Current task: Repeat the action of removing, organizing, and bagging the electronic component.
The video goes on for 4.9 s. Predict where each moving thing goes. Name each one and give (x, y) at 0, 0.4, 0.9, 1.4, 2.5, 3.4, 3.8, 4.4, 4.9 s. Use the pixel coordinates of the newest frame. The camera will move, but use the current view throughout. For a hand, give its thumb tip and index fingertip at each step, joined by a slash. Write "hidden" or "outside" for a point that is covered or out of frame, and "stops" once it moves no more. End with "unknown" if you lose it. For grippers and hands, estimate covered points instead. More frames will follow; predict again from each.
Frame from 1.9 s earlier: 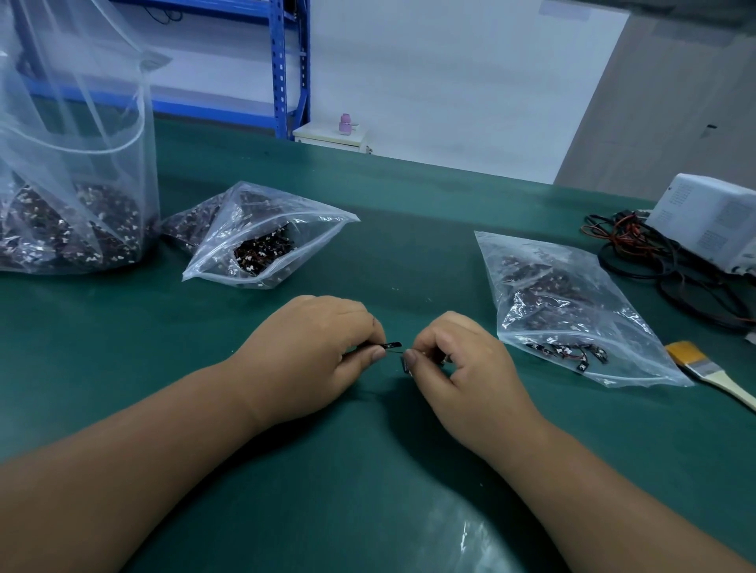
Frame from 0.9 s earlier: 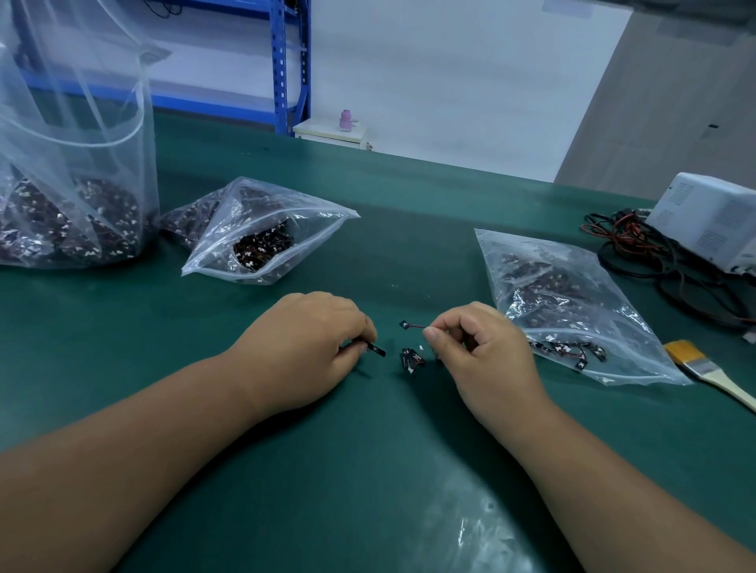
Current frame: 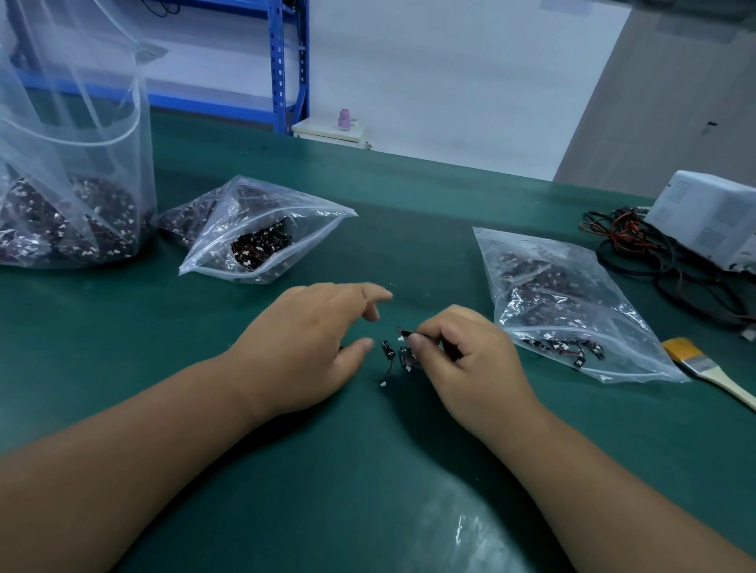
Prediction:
bunch of small wired components: (342, 345) (331, 345) (351, 340) (357, 344) (329, 343) (326, 373) (341, 367) (364, 357) (384, 349)
small black wired component: (408, 334) (438, 321) (436, 321) (434, 343) stops
small black wired component: hidden hidden hidden hidden (462, 312) (441, 320) (436, 322) (411, 321) (411, 321)
left hand: (369, 345)/(383, 304) (342, 347)/(335, 346) (356, 334)/(360, 333) (360, 350)/(370, 342) (346, 344)/(348, 332) (351, 318)/(346, 321) (368, 333)/(360, 332) (357, 347)/(379, 343) (384, 341)/(400, 336)
right hand: (414, 336)/(418, 350) (440, 323)/(449, 327) (445, 321)/(435, 326) (456, 342)/(435, 324) (467, 308)/(456, 311) (444, 322)/(453, 322) (443, 319)/(444, 321) (452, 323)/(437, 318) (395, 353)/(385, 339)

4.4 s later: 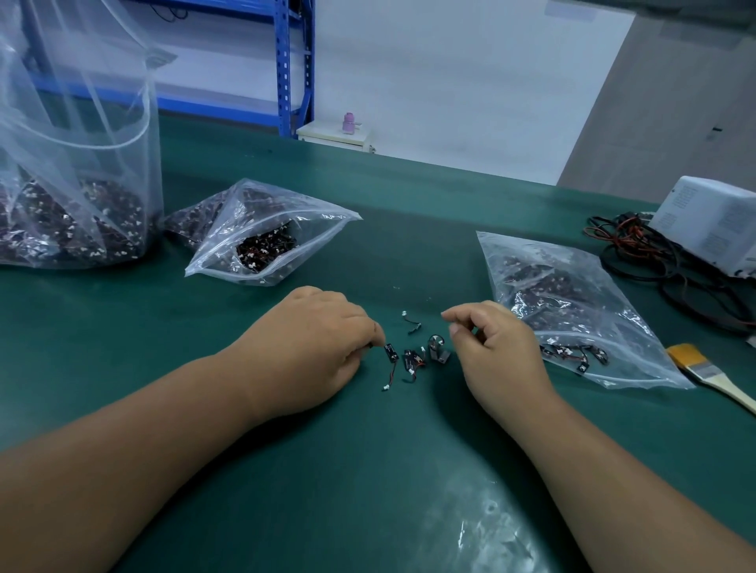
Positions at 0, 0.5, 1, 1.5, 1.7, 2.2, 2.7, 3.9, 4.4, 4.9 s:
bunch of small wired components: (367, 360) (388, 352) (363, 344) (347, 345) (341, 345) hidden hidden (366, 349) (373, 352) (375, 345)
small black wired component: hidden (409, 354) (401, 346) (443, 309) (455, 314) (437, 328) stops
small black wired component: hidden hidden hidden hidden hidden hidden hidden hidden (394, 355) (427, 336)
left hand: (361, 350)/(382, 345) (387, 344)/(404, 339) (390, 346)/(393, 343) (361, 348)/(363, 324) (356, 349)/(356, 340) (331, 339)/(326, 341) (342, 327)/(358, 325) (374, 350)/(369, 346) (388, 360)/(389, 357) (383, 335)/(377, 346)
right hand: (456, 327)/(441, 322) (399, 356)/(389, 342) (407, 348)/(416, 356) (466, 312)/(454, 321) (473, 315)/(466, 326) (475, 322)/(459, 313) (476, 321)/(460, 313) (449, 329)/(442, 333) (407, 352)/(409, 363) (461, 331)/(465, 348)

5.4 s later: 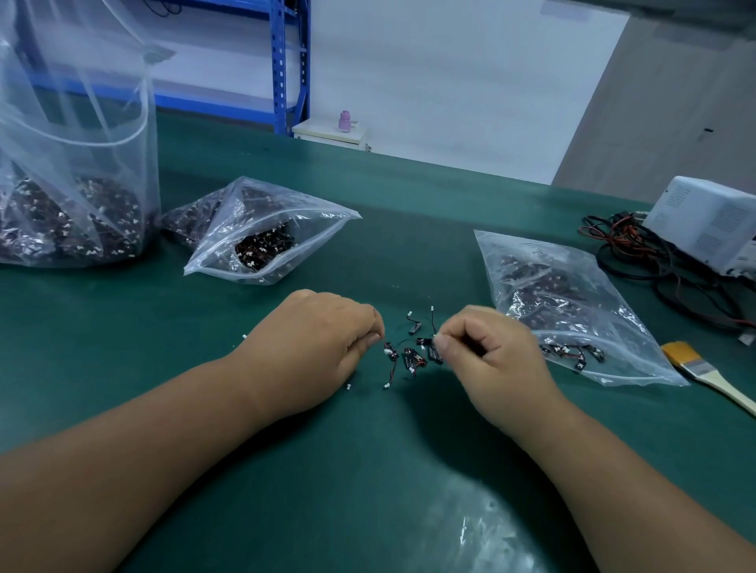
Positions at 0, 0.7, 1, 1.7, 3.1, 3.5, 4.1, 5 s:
bunch of small wired components: (367, 354) (355, 367) (357, 360) (350, 357) (393, 342) (398, 333) (390, 342) hidden
small pile of wired components: (412, 359) (412, 359) (412, 359) (412, 359) (412, 359) (412, 359) (412, 359) (389, 344)
small black wired component: (416, 343) (434, 321) (433, 329) (391, 341) hidden hidden hidden hidden
left hand: (375, 330)/(378, 337) (368, 341)/(366, 344) (371, 350)/(365, 350) (367, 348)/(363, 349) (372, 347)/(393, 342) (387, 336)/(379, 331) (379, 339)/(394, 326) (362, 342)/(367, 318)
right hand: (439, 338)/(444, 354) (455, 323)/(457, 336) (439, 326)/(439, 334) (473, 308)/(459, 313) (438, 333)/(442, 348) (438, 328)/(440, 344) (424, 340)/(427, 356) (361, 347)/(372, 316)

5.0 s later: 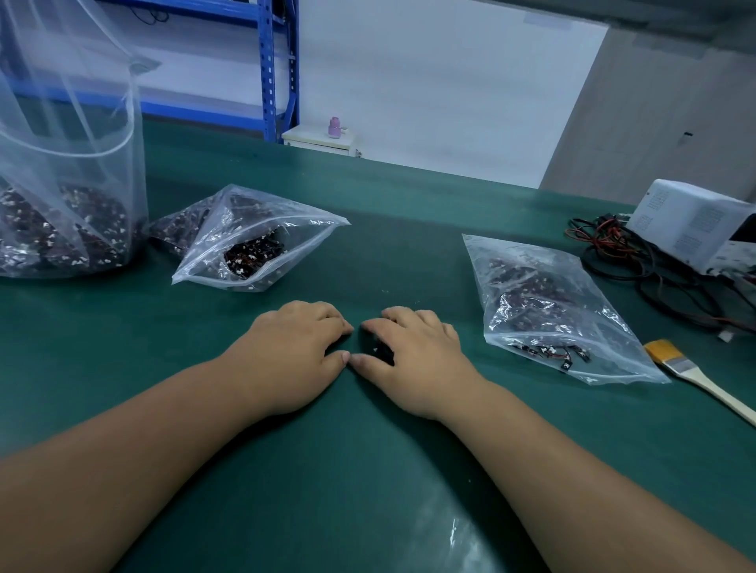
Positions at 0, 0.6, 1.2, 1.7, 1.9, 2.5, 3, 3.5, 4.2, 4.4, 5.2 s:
flat clear zip bag of components: (550, 311) (550, 311) (548, 296) (540, 295) (545, 305) stops
bunch of small wired components: hidden hidden hidden hidden hidden hidden (359, 343) (351, 343) (346, 352) (348, 350) (340, 345)
small pile of wired components: (378, 348) (456, 347) (555, 344) (541, 335) stops
small black wired component: hidden hidden hidden hidden hidden hidden hidden hidden (393, 344) (391, 338) (385, 313)
left hand: (352, 347)/(356, 323) (351, 348)/(357, 324) (351, 349)/(358, 324) (359, 336)/(352, 333) (360, 333)/(334, 329) (368, 361)/(349, 346) (358, 344)/(352, 344) (350, 342)/(343, 343) (342, 342)/(351, 335) (344, 343)/(357, 335) (356, 343)/(365, 333)
right hand: (351, 352)/(362, 321) (409, 364)/(445, 384) (576, 339)/(592, 357) (548, 298)/(538, 317) (497, 327)/(500, 350) (371, 340)/(370, 340) (368, 340)/(373, 340) (369, 341)/(377, 340) (401, 339)/(390, 346) (404, 335)/(394, 340) (401, 318)/(411, 336)

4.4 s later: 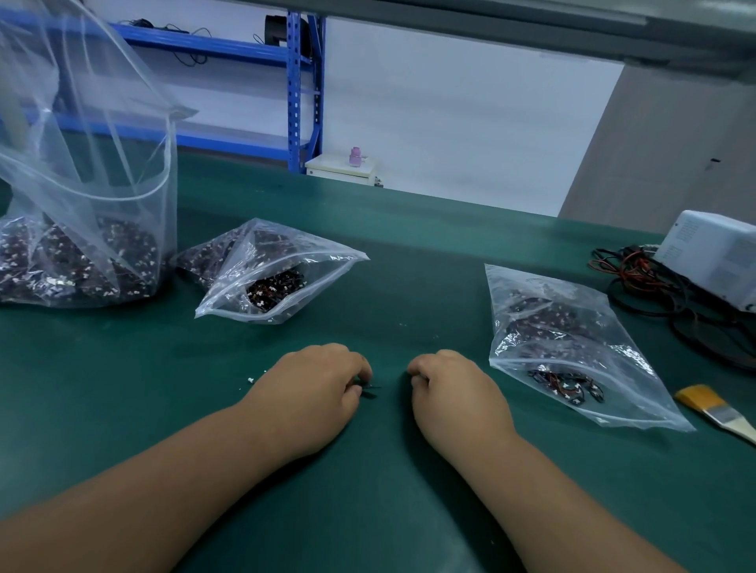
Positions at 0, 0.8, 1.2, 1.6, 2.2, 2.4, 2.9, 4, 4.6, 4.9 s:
bunch of small wired components: (364, 388) (356, 383) (345, 389) (355, 387) (370, 385) (369, 384) (367, 382) (343, 386) (354, 388) (358, 391)
small black wired component: (409, 376) (404, 351) (409, 361) (407, 365) hidden hidden hidden (416, 375) stops
small black wired component: hidden hidden hidden hidden (377, 385) (379, 384) (382, 383) (465, 359) (397, 390) (384, 386)
left hand: (361, 381)/(374, 373) (373, 382)/(382, 371) (367, 401)/(372, 362) (357, 380)/(343, 382) (375, 382)/(374, 381) (374, 381)/(372, 382) (373, 386)/(379, 368) (339, 388)/(342, 380) (354, 388)/(370, 370) (356, 391)/(373, 377)
right hand: (422, 373)/(411, 377) (419, 356)/(429, 376) (423, 359)/(424, 367) (410, 372)/(402, 367) (377, 387)/(384, 395) (375, 383)/(385, 395) (392, 382)/(401, 392) (443, 345)/(440, 352) (434, 376)/(415, 347) (419, 387)/(391, 354)

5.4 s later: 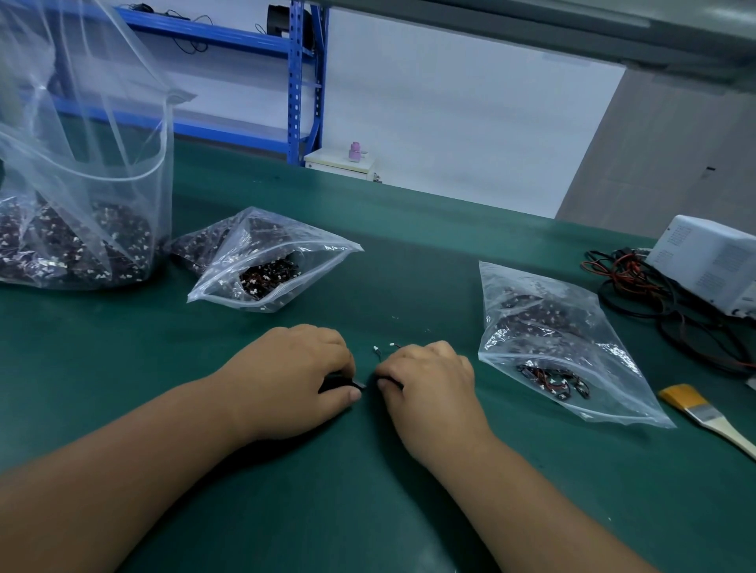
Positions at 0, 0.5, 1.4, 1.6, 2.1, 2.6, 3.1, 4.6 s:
bunch of small wired components: (343, 383) (345, 383) (312, 385) (310, 383) (319, 381) (322, 382) (349, 401) (346, 380)
small black wired component: (405, 364) (405, 364) (405, 364) (405, 364) (419, 345) (422, 348) hidden (416, 348)
small black wired component: (382, 369) (384, 365) (384, 365) (384, 365) (384, 349) (372, 341) (382, 349) (382, 349)
left hand: (362, 390)/(353, 377) (361, 387)/(357, 374) (331, 408)/(314, 369) (326, 404)/(309, 373) (324, 381)/(317, 377) (329, 385)/(320, 378) (355, 397)/(347, 394) (355, 381)/(356, 383)
right hand: (382, 372)/(376, 374) (409, 383)/(390, 357) (359, 384)/(361, 366) (436, 371)/(418, 336) (358, 387)/(380, 379) (341, 403)/(363, 350) (378, 376)/(380, 386) (359, 385)/(372, 399)

